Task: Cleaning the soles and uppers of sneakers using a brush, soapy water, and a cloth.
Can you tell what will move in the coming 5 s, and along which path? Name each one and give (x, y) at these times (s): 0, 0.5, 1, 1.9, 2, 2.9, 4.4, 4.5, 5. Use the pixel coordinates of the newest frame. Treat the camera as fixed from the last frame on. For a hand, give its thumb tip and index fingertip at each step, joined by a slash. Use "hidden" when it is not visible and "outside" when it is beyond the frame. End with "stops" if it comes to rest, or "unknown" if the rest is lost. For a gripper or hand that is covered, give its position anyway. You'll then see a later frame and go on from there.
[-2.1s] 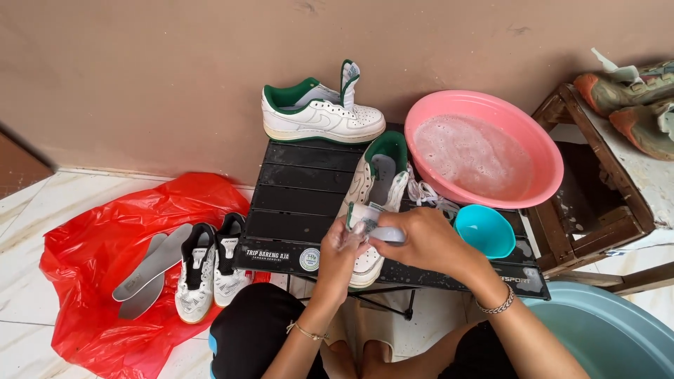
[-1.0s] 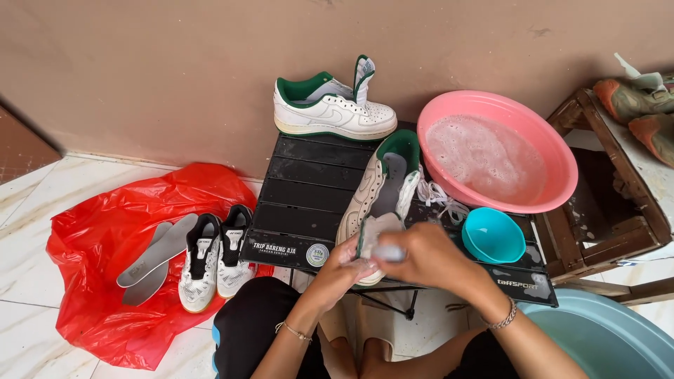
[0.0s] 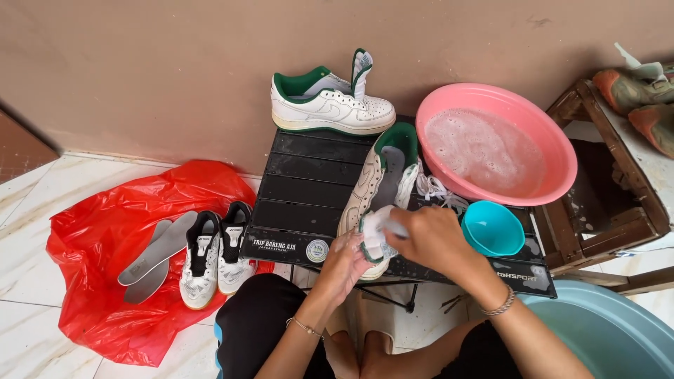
small grey scrub brush: (394, 228) (366, 267) (398, 226) (384, 250) (389, 248) (384, 224) (372, 212) (372, 226) (393, 216)
left hand: (358, 237)/(371, 229) (356, 235)/(366, 230) (355, 233)/(364, 230) (351, 232)/(358, 227) (353, 235)/(360, 228) (360, 235)/(362, 227) (386, 264)/(381, 228) (385, 269)/(382, 234) (383, 260)/(379, 233)
right hand: (393, 237)/(396, 225) (354, 273)/(363, 271) (390, 233)/(396, 231) (370, 255)/(380, 257) (374, 260)/(381, 255) (371, 224)/(378, 228) (362, 219)/(377, 219) (363, 234)/(374, 234) (382, 226)/(389, 221)

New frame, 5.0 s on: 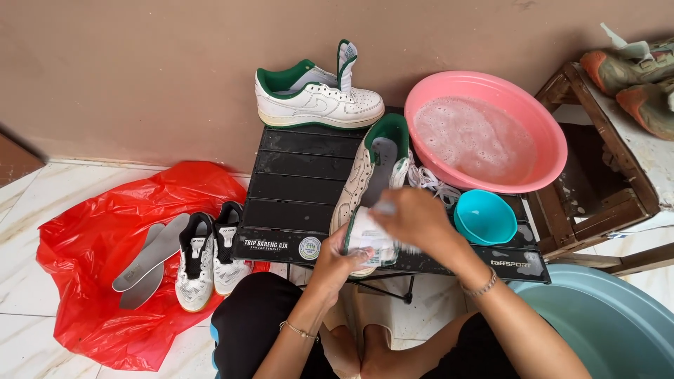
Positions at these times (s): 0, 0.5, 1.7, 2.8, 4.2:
small grey scrub brush: (383, 210) (371, 223) (376, 243) (369, 233) (371, 225)
left hand: (376, 255)/(370, 227) (371, 258)/(369, 223) (361, 265)/(367, 222) (363, 255)/(362, 215) (373, 258)/(370, 216)
right hand: (373, 220)/(380, 215) (360, 234)/(371, 229) (362, 246)/(363, 247) (352, 236)/(357, 241) (361, 232)/(363, 231)

